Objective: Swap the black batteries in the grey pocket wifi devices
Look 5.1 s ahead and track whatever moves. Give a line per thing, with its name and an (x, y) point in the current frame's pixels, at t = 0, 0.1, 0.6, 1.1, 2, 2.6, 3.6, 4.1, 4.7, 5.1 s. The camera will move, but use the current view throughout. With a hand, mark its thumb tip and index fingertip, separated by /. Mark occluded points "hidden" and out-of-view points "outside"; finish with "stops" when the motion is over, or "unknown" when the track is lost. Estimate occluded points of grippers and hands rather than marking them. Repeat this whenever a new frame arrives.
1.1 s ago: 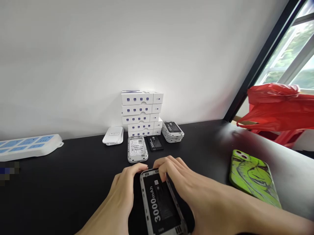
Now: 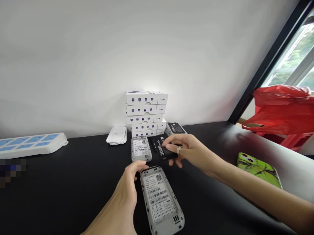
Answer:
grey pocket wifi device: (161, 199) (161, 199) (161, 199) (153, 182) (140, 147) stops
grey pocket wifi device: (176, 129) (176, 129) (176, 129) (176, 129) (177, 131) (173, 189) (166, 198) (164, 197) (166, 199) (166, 201)
black 3000mAh battery: (167, 148) (164, 145) (158, 141) stops
black 3000mAh battery: (176, 128) (176, 128) (176, 128) (176, 128) (176, 128) (173, 185) (163, 193) (162, 193) (164, 193) (165, 174)
left hand: (159, 233)/(143, 165) (161, 232)/(145, 165) (158, 232)/(147, 165) (164, 224)/(143, 161) (155, 218)/(155, 179) (160, 225)/(153, 172) (161, 224)/(153, 170) (161, 218)/(151, 169) (161, 221)/(150, 170) (165, 230)/(143, 166)
right hand: (163, 146)/(164, 148) (162, 150)/(162, 147) (167, 148)/(160, 145) (165, 175)/(177, 181) (176, 144)/(168, 118) (185, 234)/(168, 179) outside/(163, 174) (175, 234)/(162, 180) (181, 223)/(166, 175) (164, 179)/(155, 151)

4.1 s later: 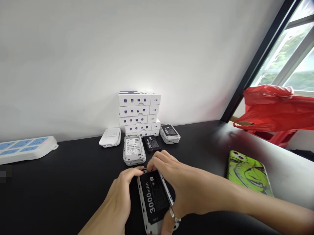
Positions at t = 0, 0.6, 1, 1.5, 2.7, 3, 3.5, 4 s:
grey pocket wifi device: (156, 200) (158, 202) (157, 204) (155, 199) (144, 160) (132, 145) stops
grey pocket wifi device: (170, 133) (170, 133) (170, 133) (170, 133) hidden hidden (168, 133) (175, 147)
black 3000mAh battery: (155, 195) (156, 195) (156, 177) (153, 141) hidden hidden (149, 142) (149, 142)
black 3000mAh battery: (169, 130) (169, 130) (169, 130) (169, 130) hidden hidden (167, 131) (173, 144)
left hand: (153, 221)/(143, 172) (154, 224)/(142, 172) (157, 233)/(136, 168) (156, 226)/(137, 168) (135, 184)/(128, 183) (142, 195)/(134, 204) (145, 199)/(136, 205) (146, 203)/(138, 197)
right hand: outside/(155, 182) (173, 226)/(159, 177) (155, 181)/(148, 153) (155, 149)/(154, 145) (155, 154)/(164, 158) (143, 142)/(149, 147) (165, 139)/(164, 123) (177, 171)/(169, 135)

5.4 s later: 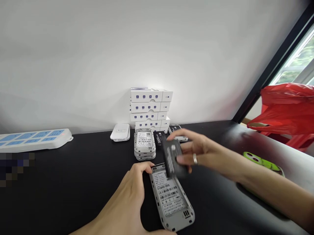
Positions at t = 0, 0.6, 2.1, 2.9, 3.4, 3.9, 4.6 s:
grey pocket wifi device: (170, 197) (170, 196) (144, 140) stops
grey pocket wifi device: (178, 133) (178, 133) hidden hidden (182, 190) (171, 200) (175, 204)
black 3000mAh battery: (174, 159) (162, 137) hidden (161, 138) stops
black 3000mAh battery: (176, 129) hidden hidden hidden (181, 185) (170, 196) (175, 200)
left hand: (171, 230)/(153, 169) (169, 230)/(154, 174) (164, 228)/(156, 224) (161, 229)/(155, 223) (165, 227)/(160, 191) (167, 234)/(154, 177) outside/(155, 182)
right hand: (176, 161)/(169, 143) (165, 147)/(160, 138) (154, 138)/(153, 136) unknown

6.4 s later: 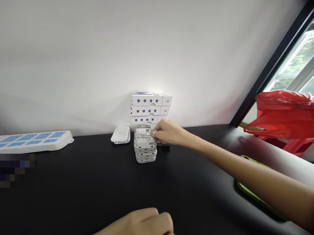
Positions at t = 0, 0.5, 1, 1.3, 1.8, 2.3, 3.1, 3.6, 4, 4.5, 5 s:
grey pocket wifi device: (145, 149) (145, 149) (145, 149) (145, 149) (145, 149) (145, 149) (145, 149) (145, 149) (145, 149) (145, 149) (154, 141)
grey pocket wifi device: (145, 138) (144, 138) (144, 138) (144, 138) (143, 151) (162, 211) (168, 206) (169, 205) (201, 158) (180, 137) (181, 136)
black 3000mAh battery: hidden (161, 139) (161, 139) (161, 139) (161, 139) (162, 138) (168, 196) (169, 202) (200, 155) (180, 134) (180, 133)
right hand: (152, 135)/(163, 138) (181, 163)/(192, 169) (181, 170)/(188, 177) (181, 169)/(190, 177) (182, 170)/(191, 176) (162, 137)/(171, 137) (168, 201)/(167, 178) (190, 230)/(157, 186) (220, 175)/(195, 150) (182, 144)/(179, 134) (159, 139)/(171, 145)

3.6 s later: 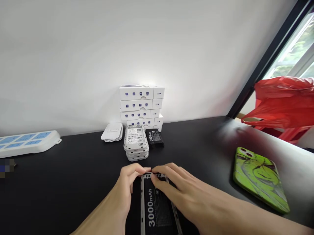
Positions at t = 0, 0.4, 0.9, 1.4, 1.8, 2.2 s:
grey pocket wifi device: (136, 138) (136, 138) (136, 138) (143, 139) (153, 198) (161, 197)
grey pocket wifi device: (159, 207) (195, 154) (173, 132) (173, 131) (173, 130) hidden
black 3000mAh battery: (158, 204) (194, 151) (173, 129) (172, 128) (172, 127) hidden
left hand: outside/(148, 169) outside/(151, 177) outside/(147, 180) (137, 182)/(128, 168) (143, 187)/(141, 175) (152, 203)/(148, 173)
right hand: (181, 233)/(146, 187) (215, 171)/(189, 146) (175, 140)/(173, 129) (150, 135)/(162, 142) (170, 195)/(190, 204) (157, 148)/(156, 137)

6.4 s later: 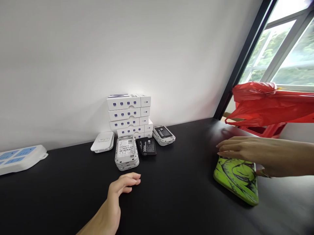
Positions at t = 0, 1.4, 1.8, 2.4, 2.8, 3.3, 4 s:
grey pocket wifi device: (127, 150) (125, 151) (127, 152) (140, 213) (144, 212) (145, 209) (155, 211)
black 3000mAh battery: (147, 146) (147, 146) (147, 146) (147, 146) (146, 146) (140, 198) (152, 208)
left hand: (127, 184)/(134, 185) (131, 164)/(120, 140) (134, 171)/(129, 134) outside/(139, 178) (145, 225)/(138, 176) outside/(135, 171) outside/(135, 178)

